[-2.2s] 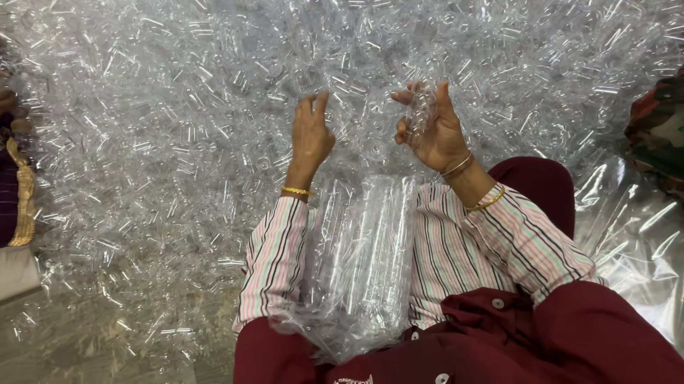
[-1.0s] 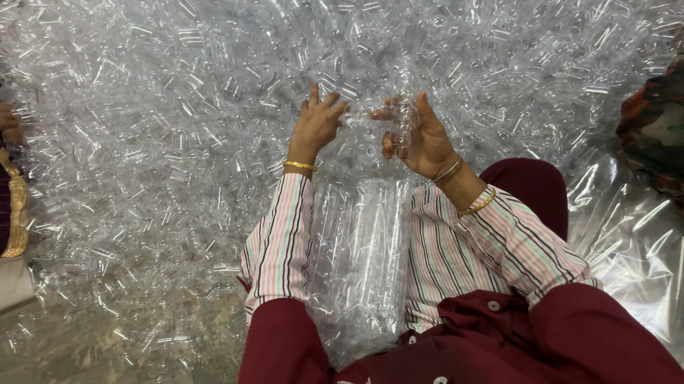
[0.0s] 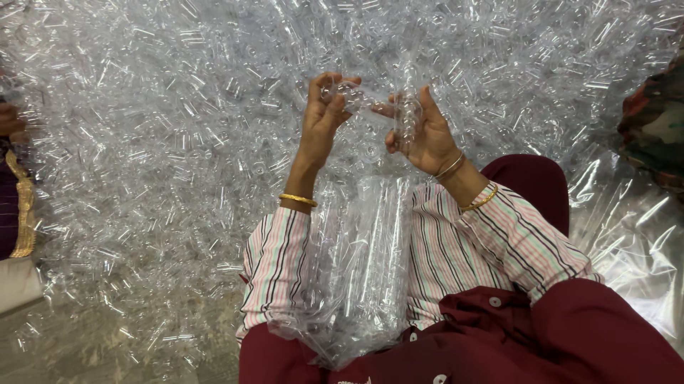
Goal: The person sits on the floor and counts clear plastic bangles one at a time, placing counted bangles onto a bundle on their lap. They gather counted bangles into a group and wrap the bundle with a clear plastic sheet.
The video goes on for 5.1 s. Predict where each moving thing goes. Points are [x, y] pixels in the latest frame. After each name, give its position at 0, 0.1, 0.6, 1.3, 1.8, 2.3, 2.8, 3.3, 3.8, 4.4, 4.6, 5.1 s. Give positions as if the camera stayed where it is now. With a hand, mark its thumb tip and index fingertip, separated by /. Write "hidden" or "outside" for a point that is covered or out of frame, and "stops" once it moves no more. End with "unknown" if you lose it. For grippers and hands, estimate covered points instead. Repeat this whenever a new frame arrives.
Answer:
clear plastic-wrapped bundle: [353, 269] [353, 269] [353, 269] [353, 269] [353, 269] [353, 269] [353, 269] [351, 248] [356, 257] [362, 243] [355, 253] [355, 273]
stack of clear plastic bangles: [407, 109] [407, 109] [412, 108] [400, 109] [401, 113] [370, 128] [333, 165] [311, 224] hidden hidden hidden hidden
left hand: [339, 97]/[337, 74] [338, 103]/[329, 71] [336, 145]/[346, 126] [326, 95]/[321, 80] [261, 99]/[279, 78] [291, 105]/[286, 80] [298, 184]/[267, 143] [314, 255]/[298, 225] [282, 319]/[277, 288] [337, 270]/[332, 254] [299, 272]/[295, 250] [234, 165]/[231, 173]
right hand: [430, 86]/[390, 99] [430, 87]/[391, 98] [436, 84]/[392, 94] [422, 92]/[382, 106] [417, 95]/[380, 111] [393, 127]/[370, 145] [377, 184]/[372, 151] [361, 346]/[342, 339] [376, 245]/[329, 235] [339, 344]/[297, 328] [368, 361]/[334, 362] [438, 102]/[464, 51]

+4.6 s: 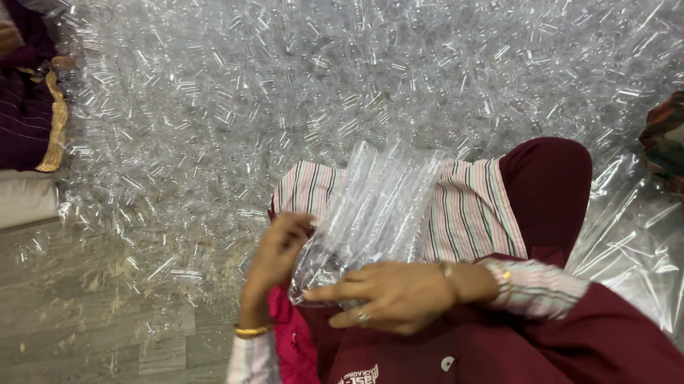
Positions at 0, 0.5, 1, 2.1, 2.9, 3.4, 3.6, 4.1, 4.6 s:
stack of clear plastic bangles: hidden hidden hidden [418, 116] [452, 87] [439, 92] [447, 83] [467, 76] [460, 81]
left hand: [306, 238]/[306, 217] [258, 131]/[252, 141] [361, 104]/[345, 89] [375, 103]/[395, 70] [374, 95]/[380, 73] [376, 82]/[380, 76] [410, 84]/[416, 74] [403, 132]/[395, 109] [427, 101]/[421, 61]
right hand: [367, 320]/[336, 314] [465, 105]/[499, 60] [444, 99]/[459, 60] [416, 119]/[418, 107] [475, 70]/[436, 62] [452, 72]/[427, 78] [468, 67]/[432, 73] [498, 57]/[458, 57] [488, 64]/[444, 67]

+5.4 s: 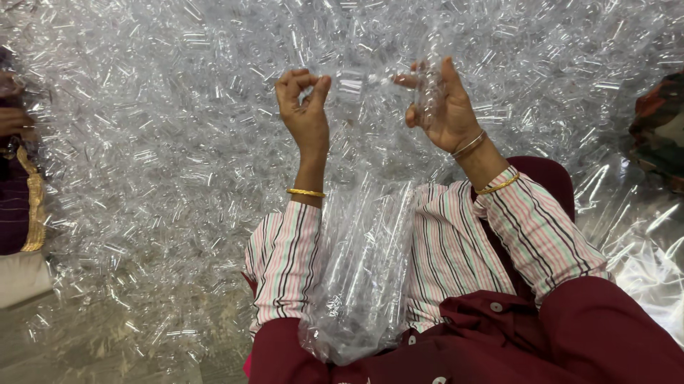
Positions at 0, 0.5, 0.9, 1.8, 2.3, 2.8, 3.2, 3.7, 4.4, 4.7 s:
clear plastic-wrapped bundle: [359, 270] [359, 270] [359, 270] [359, 270] [359, 270] [359, 270] [359, 270] [357, 250] [363, 240] [368, 240]
stack of clear plastic bangles: [431, 85] [429, 86] [425, 87] [418, 93] [409, 103] [344, 133] [318, 168] [314, 224] hidden hidden
left hand: [328, 80]/[323, 86] [342, 83]/[336, 72] [342, 80]/[336, 76] [345, 72]/[334, 54] [305, 92]/[338, 78] [293, 110]/[309, 81] [267, 192]/[260, 164] [316, 263]/[298, 233] [315, 285]/[306, 264] [325, 270]/[320, 259]
right hand: [453, 59]/[412, 69] [457, 58]/[414, 70] [451, 60]/[409, 77] [439, 66]/[400, 77] [431, 82]/[388, 99] [383, 144]/[377, 173] [369, 179]/[363, 143] [379, 284]/[359, 280] [344, 315]/[333, 310] [340, 333]/[297, 327]

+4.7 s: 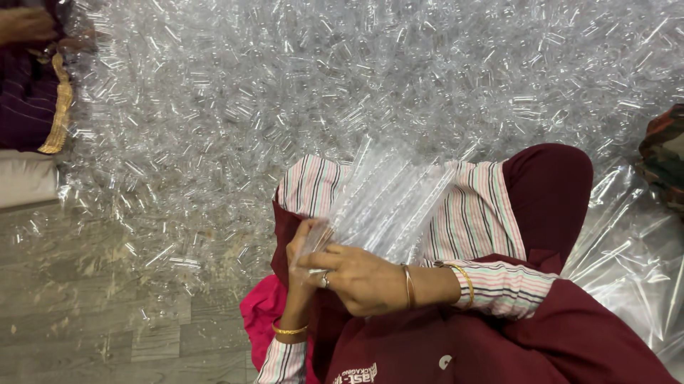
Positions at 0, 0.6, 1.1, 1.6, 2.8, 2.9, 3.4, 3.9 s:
clear plastic-wrapped bundle: [383, 208] [374, 237] stops
stack of clear plastic bangles: hidden hidden hidden hidden [408, 128] [415, 126] [453, 92] [421, 120]
left hand: [329, 237]/[326, 226] [259, 157]/[246, 151] [343, 118]/[316, 101] [362, 113]/[361, 101] [388, 92]/[395, 73] [389, 95]/[395, 77] [398, 136]/[399, 109] [395, 130]/[412, 101]
right hand: [338, 290]/[299, 276] [425, 125]/[425, 113] [429, 136]/[426, 107] [414, 144]/[411, 125] [395, 151]/[401, 109] [400, 145]/[401, 108] [456, 82]/[450, 77] [412, 133]/[416, 106]

